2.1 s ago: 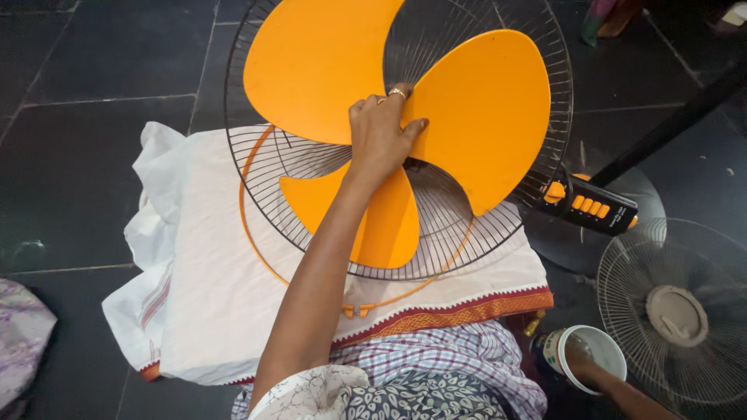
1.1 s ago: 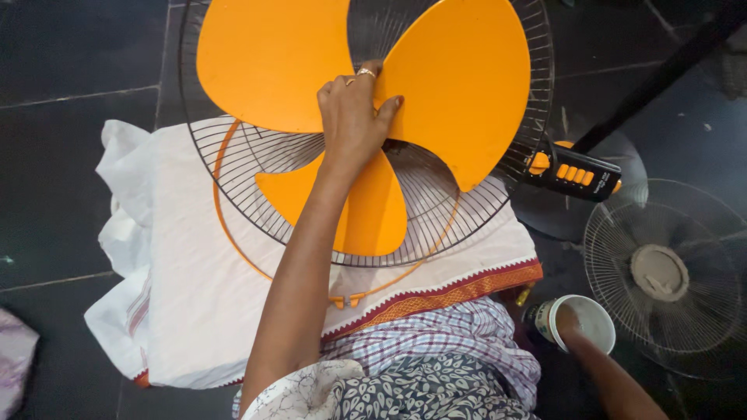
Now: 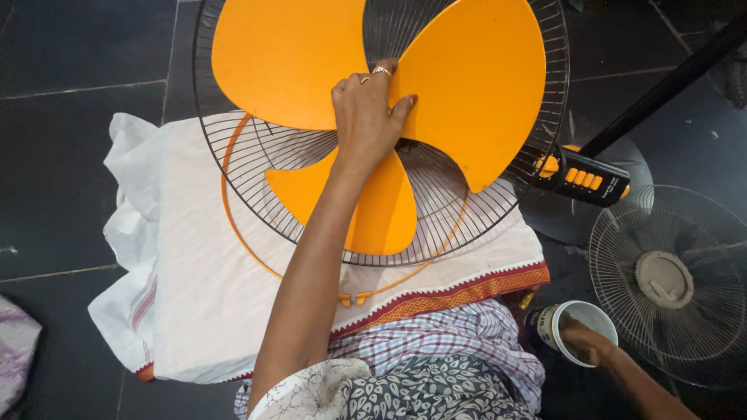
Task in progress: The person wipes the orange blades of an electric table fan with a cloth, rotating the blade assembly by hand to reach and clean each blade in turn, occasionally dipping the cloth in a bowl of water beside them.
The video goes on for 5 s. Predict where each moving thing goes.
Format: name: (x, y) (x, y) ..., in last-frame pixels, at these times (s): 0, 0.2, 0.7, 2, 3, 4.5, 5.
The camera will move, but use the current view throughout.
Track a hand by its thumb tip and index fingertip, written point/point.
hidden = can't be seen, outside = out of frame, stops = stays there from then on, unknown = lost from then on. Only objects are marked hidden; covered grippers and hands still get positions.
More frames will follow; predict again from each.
orange three-blade fan rotor: (366, 105) (371, 106) (376, 126) (376, 126) (376, 126) (380, 98) (378, 102)
grey cleaning cloth: (572, 330) (573, 329) (591, 328) (602, 317) (513, 103) (542, 37) (439, 40)
left hand: (413, 98)/(394, 63) (444, 90)/(407, 37) (518, 86)/outside (496, 86)/(493, 1) (512, 137)/(551, 109) (420, 103)/(413, 69) (427, 103)/(403, 61)
right hand: (544, 331)/(548, 315) (553, 324)/(546, 315) (547, 321)/(549, 321) (589, 303)/(590, 307) outside (541, 5)/(512, 3) (438, 32)/(439, 20)

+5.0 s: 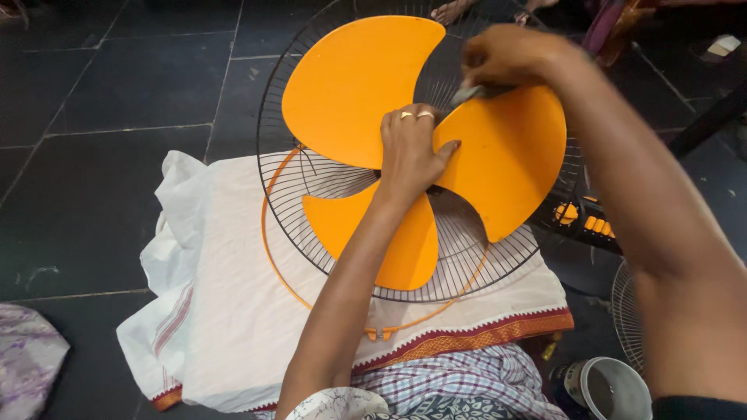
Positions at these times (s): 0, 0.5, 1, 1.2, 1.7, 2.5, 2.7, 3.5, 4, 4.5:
orange three-blade fan rotor: (412, 145) (406, 152) (405, 151) (407, 153) (402, 153) stops
grey cleaning cloth: (469, 92) hidden hidden hidden (565, 172) hidden hidden hidden (562, 134) (537, 141)
left hand: (457, 147)/(436, 110) (450, 158)/(420, 114) (448, 157)/(431, 128) (447, 155)/(429, 131) (444, 150)/(420, 132) (441, 148)/(414, 134) (440, 146)/(413, 132) (432, 141)/(408, 133) (426, 140)/(399, 130) (432, 146)/(406, 129)
right hand: (469, 86)/(470, 75) (425, 133)/(444, 134) (476, 89)/(495, 110) (547, 59)/(531, 83) (612, 129)/(531, 131) (598, 113)/(526, 111) (593, 112)/(528, 107) (553, 131)/(524, 125) (575, 80)/(529, 96) (459, 33)/(493, 34)

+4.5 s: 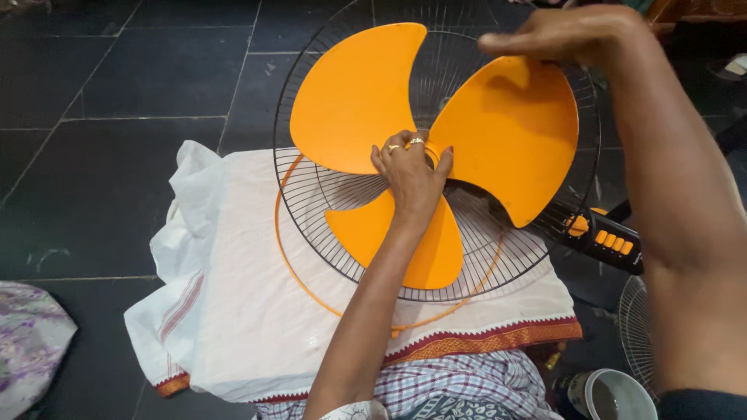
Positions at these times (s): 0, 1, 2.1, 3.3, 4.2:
orange three-blade fan rotor: (416, 159) (431, 180) (434, 173) (435, 175) (440, 176)
grey cleaning cloth: (555, 155) (509, 164) (521, 82) (434, 20) (391, 151)
left hand: (450, 154)/(424, 136) (405, 140)/(388, 118) (462, 170)/(442, 126) (396, 140)/(390, 126) (332, 202)/(321, 177)
right hand: (486, 45)/(516, 48) (511, 181)/(521, 162) (571, 56)/(548, 45) (427, 43)/outside (373, 172)/(364, 162)

